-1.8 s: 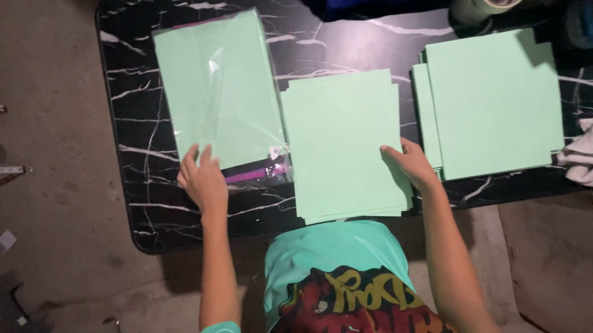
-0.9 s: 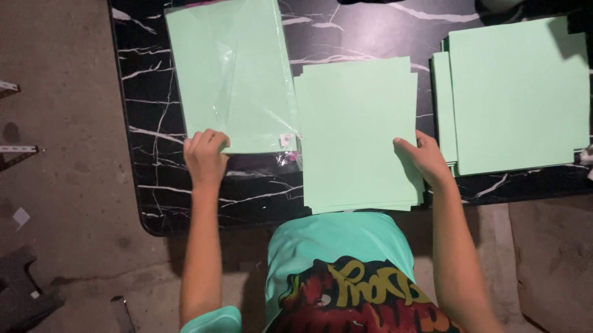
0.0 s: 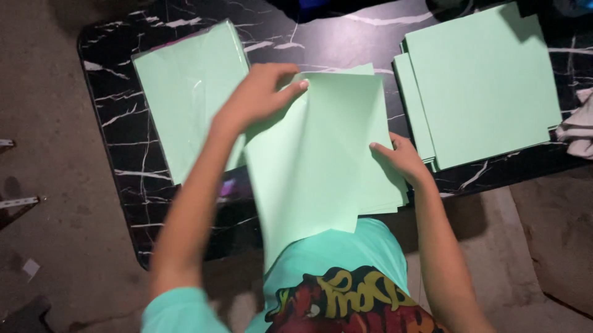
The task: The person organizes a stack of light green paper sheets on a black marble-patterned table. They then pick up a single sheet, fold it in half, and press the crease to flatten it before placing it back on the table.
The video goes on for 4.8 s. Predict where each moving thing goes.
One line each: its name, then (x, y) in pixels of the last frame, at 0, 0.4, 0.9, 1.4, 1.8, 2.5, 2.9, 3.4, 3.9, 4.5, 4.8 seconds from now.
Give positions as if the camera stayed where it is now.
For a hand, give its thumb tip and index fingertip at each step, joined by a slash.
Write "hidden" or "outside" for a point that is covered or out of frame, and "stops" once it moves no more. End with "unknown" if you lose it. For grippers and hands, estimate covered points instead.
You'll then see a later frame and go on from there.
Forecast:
stack of light green paper: (375, 143) (337, 148) (331, 144) (333, 134) (337, 129) (353, 149) (334, 138) (331, 139) (332, 139) (333, 135) (366, 160)
light green paper sheet: (310, 157) (333, 143) (325, 139) (325, 139) (325, 139) hidden hidden hidden hidden hidden hidden
light green paper sheet: hidden hidden (201, 99) (201, 99) (201, 111) (275, 171) (327, 142) (328, 138) (328, 138) (328, 138) hidden
light green paper sheet: hidden hidden hidden hidden hidden hidden hidden (201, 108) (202, 115) (308, 230) (320, 143)
left hand: (306, 86)/(289, 84) (305, 99)/(295, 88) (189, 168)/(179, 149) (215, 167)/(211, 155) (201, 175)/(200, 177) (299, 109)/(292, 94) (304, 90)/(299, 78) (205, 183)/(191, 160) (213, 185)/(210, 184) (233, 188)/(246, 181) (305, 83)/(305, 73)
right hand: (371, 146)/(373, 138) (368, 142)/(372, 138) (370, 144)/(368, 140) (372, 133)/(372, 128) (375, 130)/(375, 126) (374, 132)/(374, 124) (382, 129)/(376, 126) (369, 140)/(369, 131) (368, 142)/(370, 133) (371, 139)/(370, 130) (377, 135)/(374, 129)

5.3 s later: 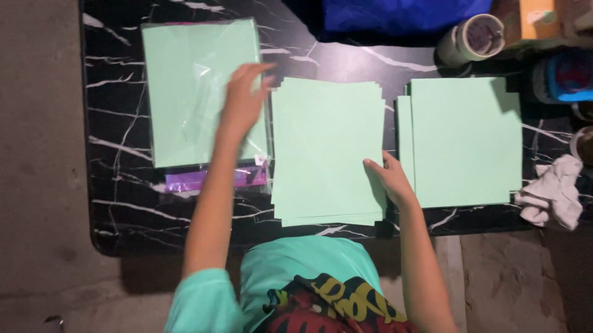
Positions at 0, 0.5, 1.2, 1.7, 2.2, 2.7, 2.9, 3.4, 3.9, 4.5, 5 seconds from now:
light green paper sheet: hidden (204, 87) (208, 87) (209, 94) (215, 136) (346, 158) (332, 163) (330, 150) stops
light green paper sheet: hidden hidden hidden hidden hidden hidden hidden hidden (206, 94) (206, 94) (218, 148)
left hand: (270, 84)/(272, 66) (210, 164)/(205, 148) (195, 150)/(192, 141) (205, 156)/(204, 162) (204, 213)/(210, 201) (357, 94)/(352, 87) (332, 98)/(326, 94) (216, 120)/(222, 101) (219, 166)/(220, 156) (221, 158)/(229, 149) (238, 235)/(243, 223)
right hand: (364, 161)/(368, 154) (365, 160)/(367, 151) (367, 157)/(370, 150) (367, 157)/(372, 149) (366, 160)/(369, 152) (367, 160)/(368, 150) (390, 146)/(379, 147) (364, 158)/(366, 151) stops

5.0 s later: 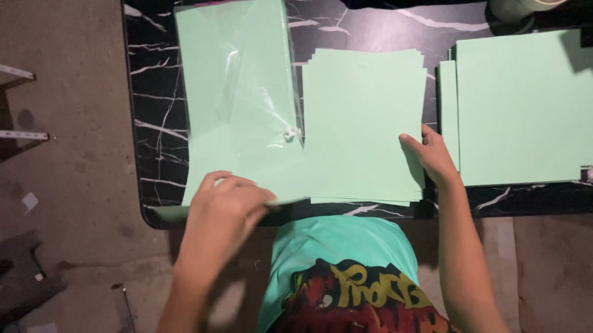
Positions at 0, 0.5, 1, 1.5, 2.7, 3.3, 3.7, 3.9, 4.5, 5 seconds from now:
light green paper sheet: (245, 125) (343, 146) (349, 131) (365, 124) (365, 124) (365, 124) hidden hidden hidden hidden
light green paper sheet: hidden hidden hidden (234, 65) (236, 107) (244, 260) (371, 139) (377, 130) (365, 121) (365, 121)
left hand: (266, 209)/(271, 198) (341, 92)/(343, 82) (361, 80)/(364, 52) (248, 146)/(237, 125) (219, 172)/(226, 168) (191, 249)/(175, 209) (364, 63)/(379, 48) (371, 83)/(396, 59) (236, 155)/(243, 155) (235, 140)/(239, 137)
right hand: (401, 136)/(404, 129) (404, 134)/(402, 128) (392, 136)/(403, 123) (411, 128)/(407, 126) (411, 132)/(407, 129) (413, 133)/(409, 130) (439, 115)/(421, 112) (405, 134)/(415, 120) (398, 129)/(407, 118) (398, 134)/(408, 120)

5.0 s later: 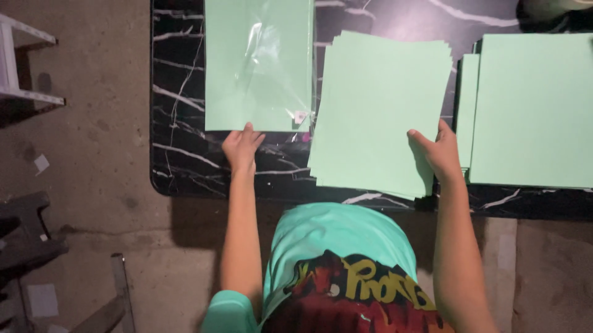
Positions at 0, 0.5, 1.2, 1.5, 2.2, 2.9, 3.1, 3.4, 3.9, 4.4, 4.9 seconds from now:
stack of light green paper: (381, 116) (379, 118) (368, 98) (368, 98) (368, 98) (368, 98) (368, 98) (357, 96) (361, 104) (359, 109) (355, 103)
light green paper sheet: (258, 60) (258, 58) (335, 126) (357, 131) (395, 98) (386, 106) (380, 112) hidden hidden hidden hidden
left hand: (249, 124)/(253, 122) (247, 126)/(232, 121) (317, 107)/(240, 40) (335, 59)/(298, 31) (344, 26)/outside (311, 8)/outside (356, 74)/(328, 63) (354, 91)/(321, 69) (351, 94)/(326, 80) (336, 79)/(321, 74) (320, 83)/(315, 72)
right hand: (410, 132)/(421, 119) (408, 134)/(420, 122) (359, 183)/(395, 112) (375, 153)/(402, 122) (419, 105)/(429, 85) (422, 115)/(448, 98) (413, 116)/(451, 102) (415, 112)/(452, 105) (409, 123)/(423, 118) (409, 120)/(419, 115) (409, 111)/(415, 107)

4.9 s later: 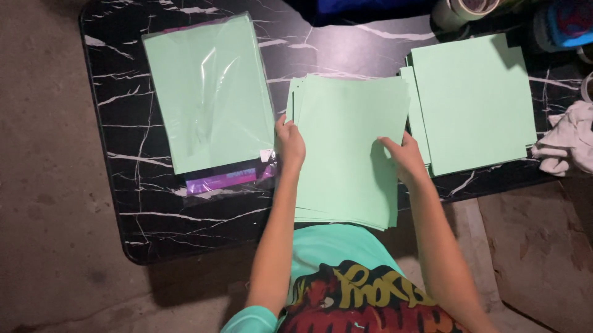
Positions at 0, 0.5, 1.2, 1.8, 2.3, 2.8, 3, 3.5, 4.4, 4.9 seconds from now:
stack of light green paper: (347, 152) (345, 150) (388, 104) (422, 99) hidden (434, 148) (416, 130) (425, 130) (354, 127) (352, 114)
left hand: (292, 126)/(283, 115) (309, 125)/(291, 113) (312, 106)/(308, 95) (327, 100)/(320, 94) (320, 75)/(291, 66) (292, 59)/(283, 35) (297, 63)/(301, 49) (318, 56)/(286, 35) (307, 90)/(304, 94) (287, 62)/(299, 54)
right hand: (380, 139)/(383, 132) (381, 143)/(382, 136) (428, 115)/(435, 92) (428, 98)/(435, 86) (515, 104)/(496, 73) (496, 72)/(495, 60) (493, 73)/(485, 65) (478, 70)/(480, 64) (389, 95)/(388, 97) (382, 95)/(391, 64)

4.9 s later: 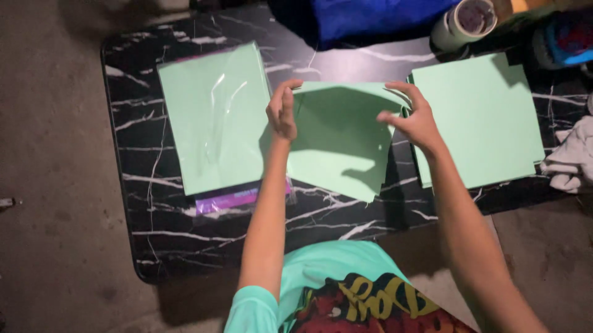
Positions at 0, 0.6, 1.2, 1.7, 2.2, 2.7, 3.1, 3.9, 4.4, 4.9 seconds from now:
stack of light green paper: (341, 137) (343, 141) (364, 135) (387, 111) (375, 123) (375, 132) (376, 130) (379, 116) (373, 86) (386, 86)
left hand: (287, 91)/(299, 83) (319, 110)/(293, 82) (327, 113)/(318, 93) (313, 120)/(299, 100) (337, 111)/(299, 93) (319, 110)/(298, 91) (290, 104)/(298, 83) (306, 98)/(313, 100) (328, 101)/(317, 77) (324, 113)/(316, 100)
right hand: (378, 118)/(386, 89) (385, 106)/(389, 80) (415, 142)/(430, 115) (419, 123)/(431, 106) (413, 128)/(423, 115) (474, 128)/(444, 108) (469, 110)/(448, 103) (482, 84)/(466, 103) (401, 98)/(431, 80) (387, 110)/(387, 107)

